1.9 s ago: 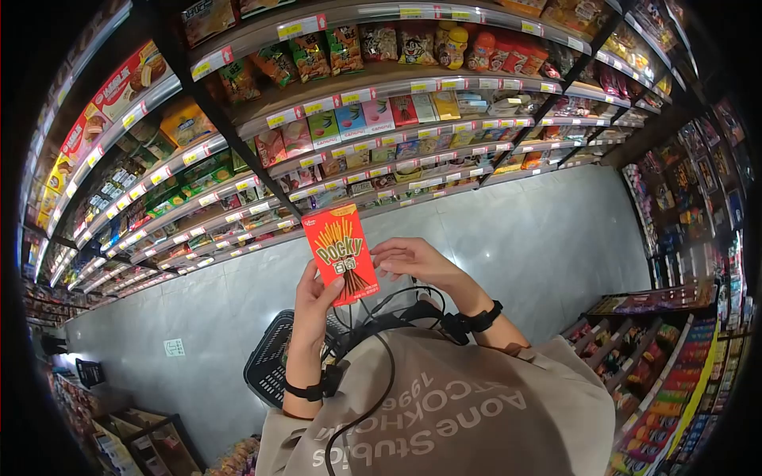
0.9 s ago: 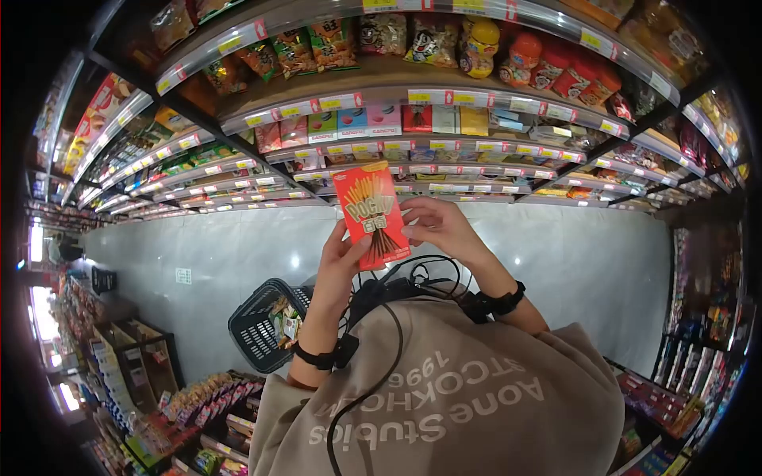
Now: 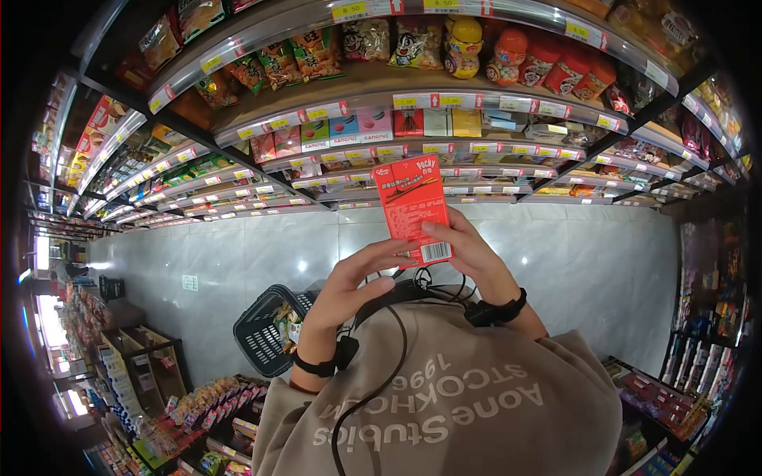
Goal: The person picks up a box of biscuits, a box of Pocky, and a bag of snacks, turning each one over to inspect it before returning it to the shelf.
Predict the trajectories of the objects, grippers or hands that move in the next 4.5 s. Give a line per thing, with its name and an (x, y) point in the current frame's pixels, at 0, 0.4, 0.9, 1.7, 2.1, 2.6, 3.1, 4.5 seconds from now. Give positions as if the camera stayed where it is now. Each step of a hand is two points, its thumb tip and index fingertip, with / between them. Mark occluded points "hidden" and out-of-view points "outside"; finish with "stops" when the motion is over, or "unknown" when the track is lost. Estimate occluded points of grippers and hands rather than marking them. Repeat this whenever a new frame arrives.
red Pocky box: (413, 209) (409, 212) (407, 216) (329, 244) (321, 239) (344, 239) (358, 246) (414, 231)
left hand: (395, 285)/(405, 241) (391, 281)/(401, 246) (388, 281)/(396, 243) (343, 260)/(328, 214) (305, 238)/(306, 219) (318, 221)/(346, 220) (335, 231)/(354, 221) (419, 243)/(400, 215)
right hand: (425, 225)/(410, 207) (421, 228)/(405, 211) (419, 233)/(405, 214) (377, 269)/(363, 224) (382, 275)/(358, 247) (393, 273)/(374, 255) (392, 256)/(382, 208) (431, 222)/(427, 187)

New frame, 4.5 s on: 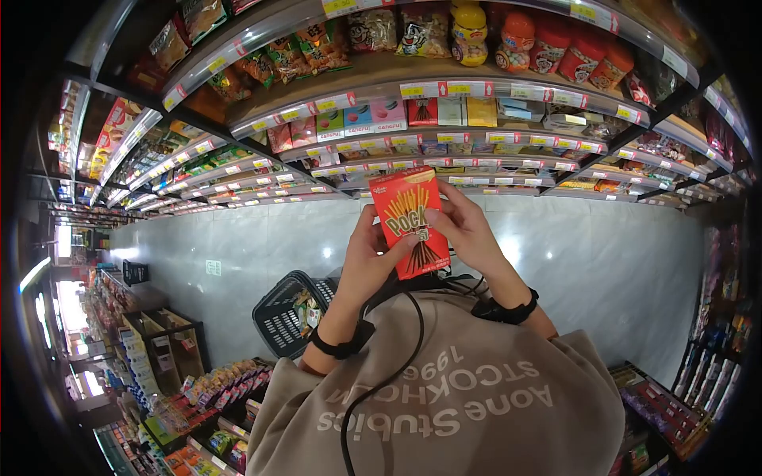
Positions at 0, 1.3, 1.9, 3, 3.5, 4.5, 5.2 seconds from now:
red Pocky box: (411, 223) (396, 235) (397, 225) (400, 208) (399, 208) (404, 212) (368, 196)
left hand: (414, 235)/(398, 206) (396, 241)/(389, 212) (393, 236)/(387, 215) (399, 245)/(390, 224) (398, 245)/(389, 223) (401, 247)/(393, 225) (356, 228)/(348, 210)
right hand: (428, 213)/(427, 178) (417, 239)/(418, 195) (412, 234)/(413, 198) (413, 217)/(418, 178) (411, 216)/(416, 176) (417, 218)/(422, 180) (434, 148)/(430, 144)

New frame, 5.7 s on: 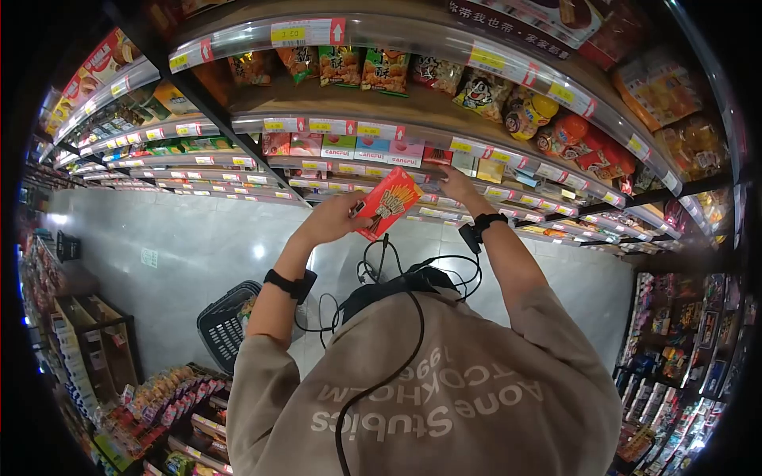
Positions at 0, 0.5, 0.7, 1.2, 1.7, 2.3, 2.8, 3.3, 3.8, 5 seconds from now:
red Pocky box: (387, 203) (424, 177) (432, 169) (438, 163) (442, 162) (435, 160) (435, 160) (435, 160) hidden hidden
left hand: (371, 221)/(369, 201) (416, 188)/(413, 177) (428, 173)/(422, 165) (434, 159)/(427, 166) (432, 164)/(428, 166) (390, 210)/(390, 218) (331, 349)/(336, 350) (365, 404)/(367, 401) (324, 428)/(326, 424) (293, 422)/(299, 421)
right hand: (438, 183)/(440, 165) (443, 162)/(439, 162) (469, 170)/(459, 170) (478, 172)/(479, 172) (468, 167)/(468, 167) (458, 161)/(460, 169) (415, 212)/(412, 219) (291, 300)/(294, 299) (248, 326)/(255, 325) (255, 312)/(258, 306)

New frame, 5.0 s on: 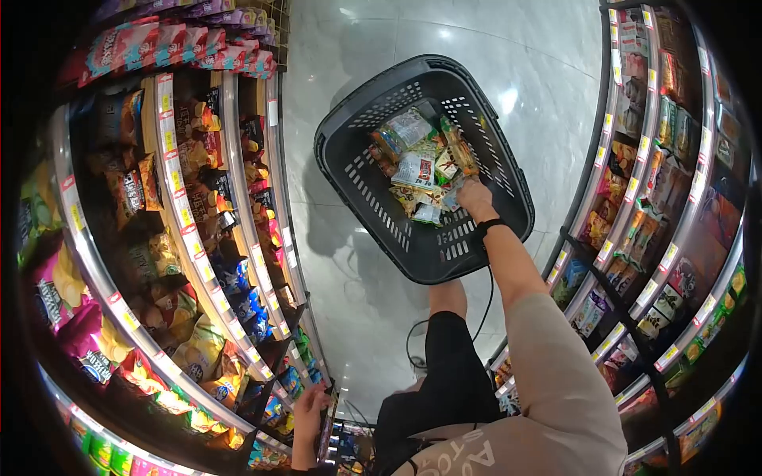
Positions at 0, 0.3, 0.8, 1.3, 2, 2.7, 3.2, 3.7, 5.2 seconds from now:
orange and green rice cracker bag: (460, 151) (461, 182) outside outside outside outside outside outside outside
left hand: (322, 394)/(323, 388) (305, 401)/(303, 387) outside outside outside outside outside outside outside
right hand: (460, 189)/(466, 186) (470, 201)/(476, 202) outside outside outside outside outside outside outside

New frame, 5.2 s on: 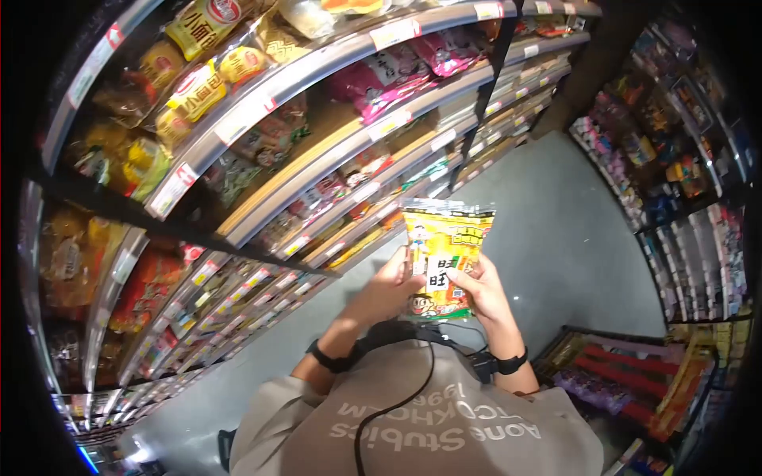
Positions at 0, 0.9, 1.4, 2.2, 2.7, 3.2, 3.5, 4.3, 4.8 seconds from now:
orange and green rice cracker bag: (443, 259) (385, 148) (421, 119) (486, 142) (535, 165) (546, 162) (550, 165) (520, 180) (501, 188)
left hand: (423, 277)/(425, 246) (373, 158)/(366, 143) (423, 178)/(423, 142) (492, 189)/(461, 156) (530, 205)/(506, 177) (547, 205)/(525, 177) (548, 209)/(531, 184) (525, 226)/(499, 196) (511, 231)/(483, 204)
right hand: (449, 274)/(450, 248) (428, 139)/(434, 120) (461, 122)/(420, 125) (526, 156)/(485, 146) (548, 135)/(531, 123) (559, 129)/(543, 121) (563, 134)/(549, 126) (534, 164)/(514, 140) (513, 170)/(496, 149)

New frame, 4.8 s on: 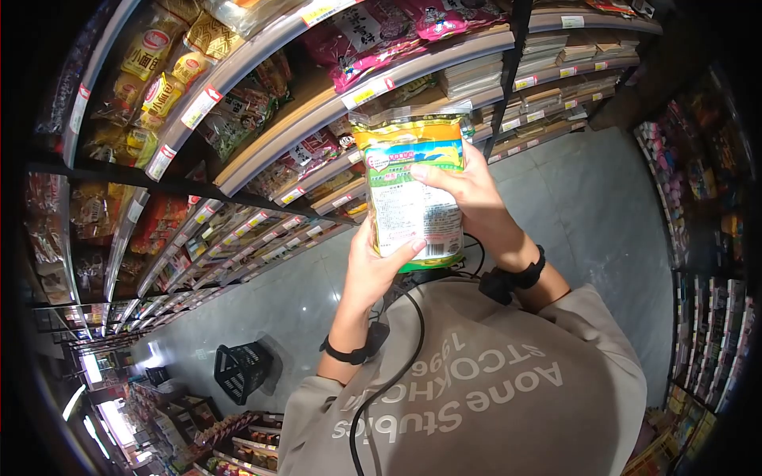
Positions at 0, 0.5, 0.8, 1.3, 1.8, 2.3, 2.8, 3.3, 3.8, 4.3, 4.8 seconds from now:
orange and green rice cracker bag: (414, 190) (413, 195) (415, 197) (421, 202) (429, 204) (419, 193) (381, 145) (288, 115) (255, 117) (258, 116) (261, 118)
left hand: (422, 243)/(404, 202) (419, 243)/(402, 208) (423, 245)/(405, 211) (427, 251)/(408, 214) (431, 253)/(416, 217) (419, 246)/(404, 208) (408, 220)/(372, 173) (302, 199)/(295, 179) (229, 140)/(225, 130) (239, 127)/(240, 114) (242, 119)/(241, 113)

